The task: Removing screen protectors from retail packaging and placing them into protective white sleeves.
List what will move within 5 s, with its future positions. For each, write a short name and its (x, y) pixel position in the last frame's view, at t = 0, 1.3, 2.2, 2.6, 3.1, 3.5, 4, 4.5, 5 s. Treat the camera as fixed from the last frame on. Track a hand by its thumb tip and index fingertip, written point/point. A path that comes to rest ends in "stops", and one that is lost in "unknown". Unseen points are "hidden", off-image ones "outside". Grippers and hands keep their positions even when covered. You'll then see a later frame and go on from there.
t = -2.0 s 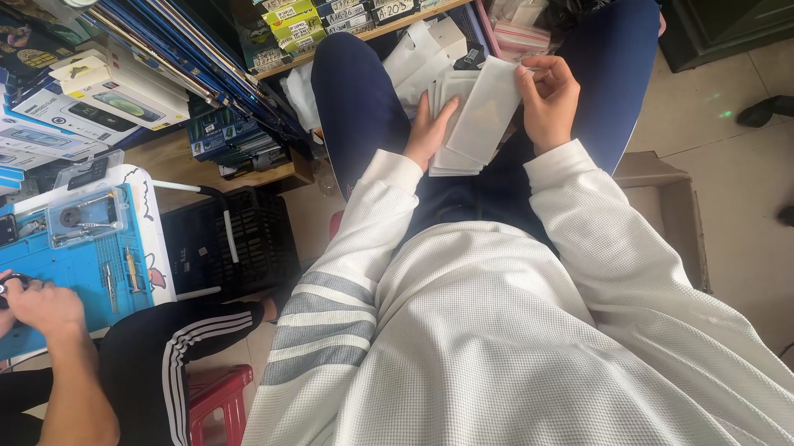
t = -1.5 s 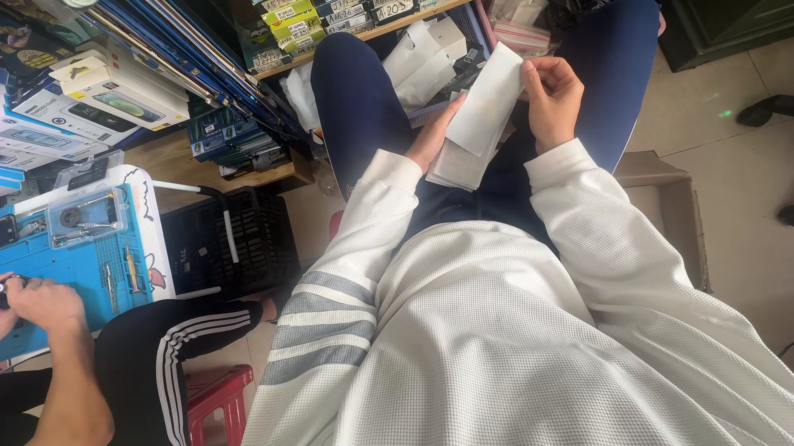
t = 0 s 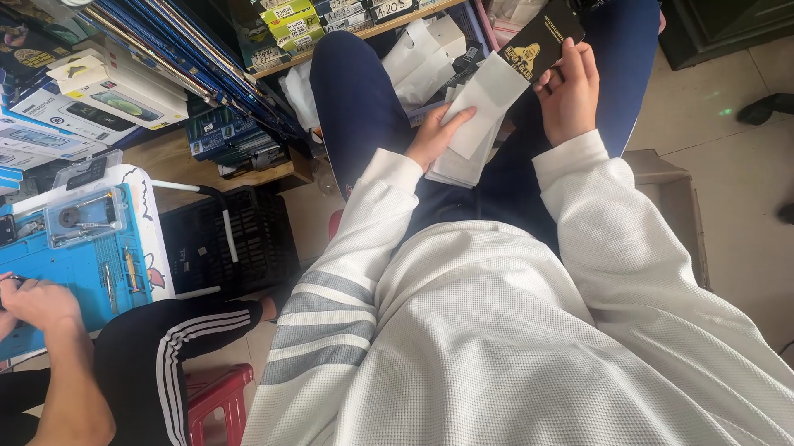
single white sleeve: (483, 105) (464, 107) (474, 111) (474, 116) (472, 116) (472, 113) (465, 106) stops
black screen protector with gold gorilla logo: (541, 42) (486, 49) (502, 59) (508, 73) (506, 68) (503, 68) (488, 53) (491, 59) (481, 49)
left hand: (472, 110)/(478, 110) (457, 92)/(463, 88) (472, 100)/(476, 112) (473, 108)/(482, 104) (470, 101)/(476, 101) (468, 102)/(476, 99) (459, 93)/(466, 92) (461, 94)/(467, 94) (461, 86)/(469, 96)
right hand: (567, 42)/(567, 67) (473, 118)/(455, 88) (475, 105)/(458, 90) (532, 54)/(547, 14) (481, 100)/(461, 92) (507, 70)/(519, 28) (489, 90)/(471, 73) (489, 93)/(487, 50) (477, 102)/(462, 98)

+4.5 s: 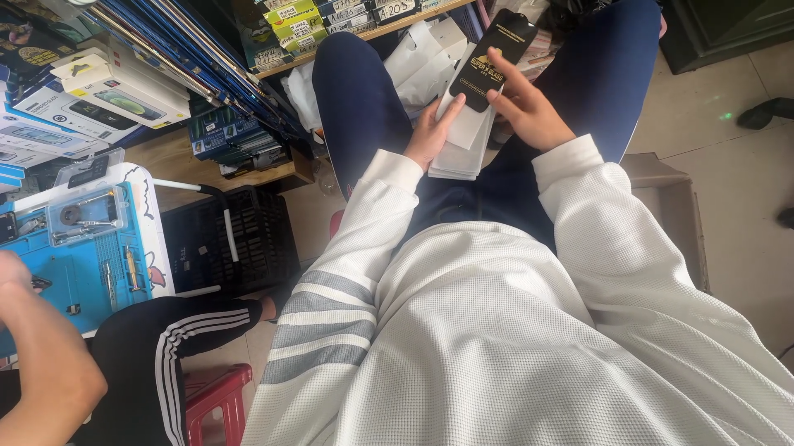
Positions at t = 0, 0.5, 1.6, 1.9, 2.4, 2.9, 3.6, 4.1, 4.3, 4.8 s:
single white sleeve: (466, 110) (463, 109) (475, 119) (475, 119) (473, 114) (473, 114) (468, 110) (476, 117) (479, 115) (469, 127)
black screen protector with gold gorilla logo: (493, 61) (482, 51) (504, 69) (507, 75) (503, 63) (502, 69) (491, 57) (510, 69) (518, 66) (532, 54)
left hand: (462, 96)/(469, 95) (463, 87)/(470, 98) (470, 104)/(477, 102) (473, 107)/(481, 106) (471, 100)/(477, 109) (468, 102)/(475, 100) (460, 95)/(468, 93) (472, 106)/(481, 104) stops
right hand: (490, 95)/(489, 52) (478, 104)/(464, 99) (490, 94)/(473, 82) (520, 62)/(548, 17) (478, 107)/(462, 91) (514, 67)/(546, 18) (499, 82)/(485, 66) (518, 68)/(516, 60) (531, 64)/(527, 54) (545, 54)/(546, 44)

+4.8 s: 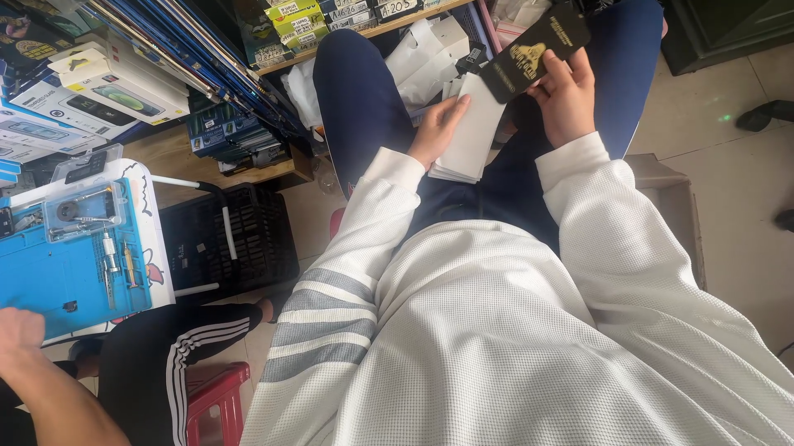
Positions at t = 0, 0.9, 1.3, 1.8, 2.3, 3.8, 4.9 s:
single white sleeve: (470, 126) (475, 130) (473, 129) (472, 127) (676, 95) hidden hidden
black screen protector with gold gorilla logo: (533, 53) (507, 74) (492, 81) hidden hidden hidden hidden
left hand: (467, 99)/(477, 106) (472, 102)/(483, 106) (469, 100)/(472, 100) (465, 95)/(477, 96) (478, 123)/(484, 116) (476, 113)/(478, 90) (477, 112)/(476, 113)
right hand: (547, 54)/(548, 44) (514, 74)/(540, 28) (506, 82)/(502, 61) (491, 97)/(489, 86) (725, 91)/(723, 75) (529, 65)/(528, 62) (510, 74)/(508, 82)

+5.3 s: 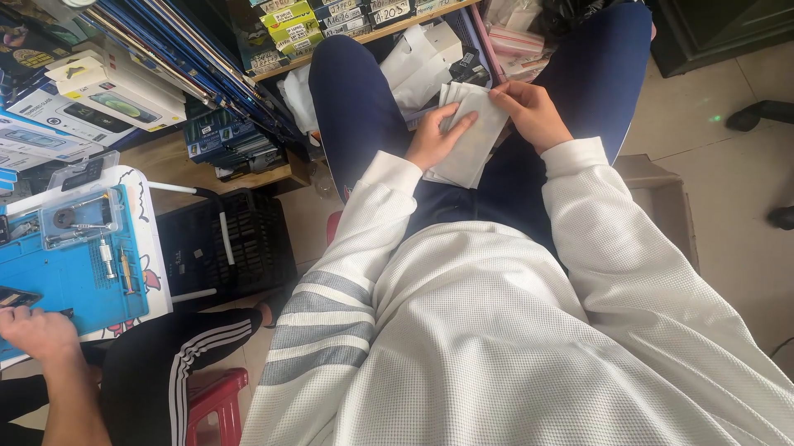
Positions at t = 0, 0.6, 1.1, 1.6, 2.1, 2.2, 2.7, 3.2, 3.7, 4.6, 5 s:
black screen protector with gold ant design: hidden (507, 83) (540, 50) (524, 61) (500, 75) (490, 73) (486, 56) (500, 75) stops
left hand: (476, 115)/(475, 121) (474, 116)/(470, 110) (466, 108)/(472, 106) (463, 104)/(472, 102) (464, 105)/(473, 105) (461, 102)/(469, 101) (449, 95)/(457, 93) (463, 106)/(472, 101) (459, 102)/(469, 97) (458, 102)/(466, 96) (461, 103)/(472, 103)
right hand: (491, 92)/(492, 108) (529, 59)/(526, 69) (569, 46)/(560, 50) (550, 50)/(549, 67) (520, 64)/(536, 26) (511, 71)/(516, 35) (474, 109)/(454, 93) (515, 66)/(540, 23) (471, 115)/(453, 92) (472, 116)/(453, 93) (505, 72)/(516, 31)

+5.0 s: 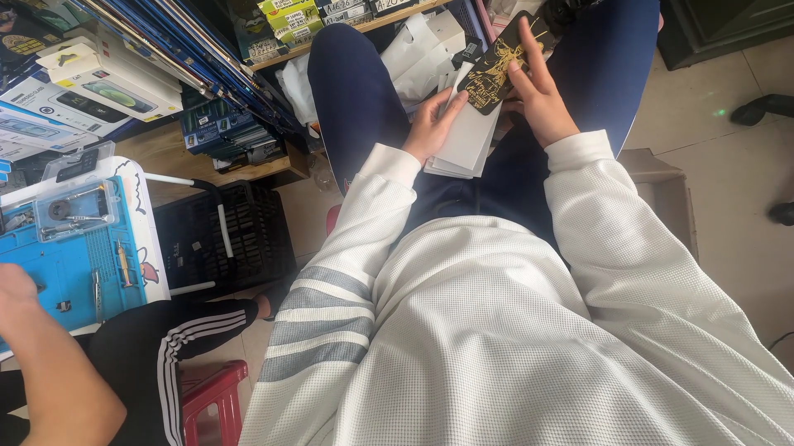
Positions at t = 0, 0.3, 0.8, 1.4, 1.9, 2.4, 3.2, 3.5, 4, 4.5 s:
black screen protector with gold ant design: (505, 62) (500, 59) (499, 58) (486, 45) (496, 55) (503, 61) (505, 63) (507, 59) (502, 65) (487, 47)
left hand: (465, 94)/(476, 95) (461, 91)/(470, 89) (461, 91)/(468, 88) (450, 83)/(457, 84) (457, 89)/(466, 86) (461, 92)/(467, 88) (464, 93)/(473, 89) (463, 93)/(473, 86) (464, 94)/(472, 89) (450, 85)/(456, 85)
right hand: (511, 62)/(523, 20) (491, 83)/(487, 46) (507, 69)/(500, 38) (476, 106)/(455, 90) (512, 64)/(509, 33) (476, 110)/(464, 71) (496, 79)/(489, 43) (480, 101)/(460, 85) (517, 62)/(532, 18) (476, 108)/(455, 93)

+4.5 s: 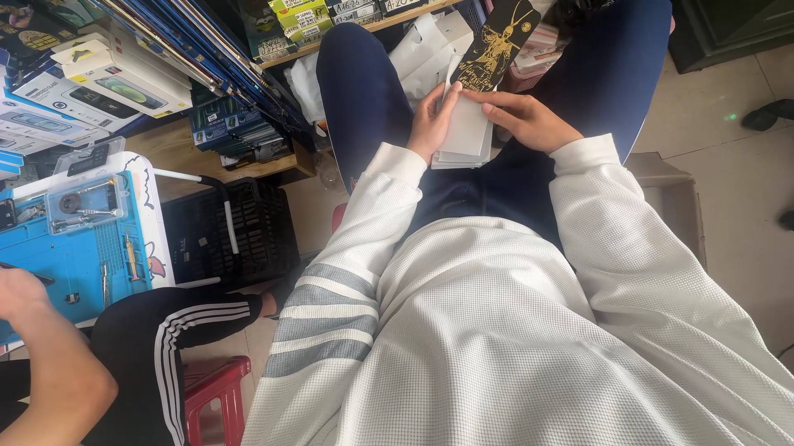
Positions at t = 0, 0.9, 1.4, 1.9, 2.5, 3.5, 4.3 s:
black screen protector with gold ant design: (495, 47) (495, 51) (493, 48) (514, 67) (514, 64) (521, 55) (542, 43)
left hand: (458, 84)/(464, 85) (457, 85)/(459, 84) (457, 84)/(462, 84) (473, 95)/(479, 93) (472, 93)/(481, 91) (465, 88)/(473, 86) (471, 95)/(472, 91)
right hand: (483, 107)/(462, 93) (485, 103)/(468, 77) (493, 89)/(470, 91) (535, 55)/(560, 15) (493, 93)/(475, 70) (521, 65)/(521, 59) (537, 53)/(541, 50)

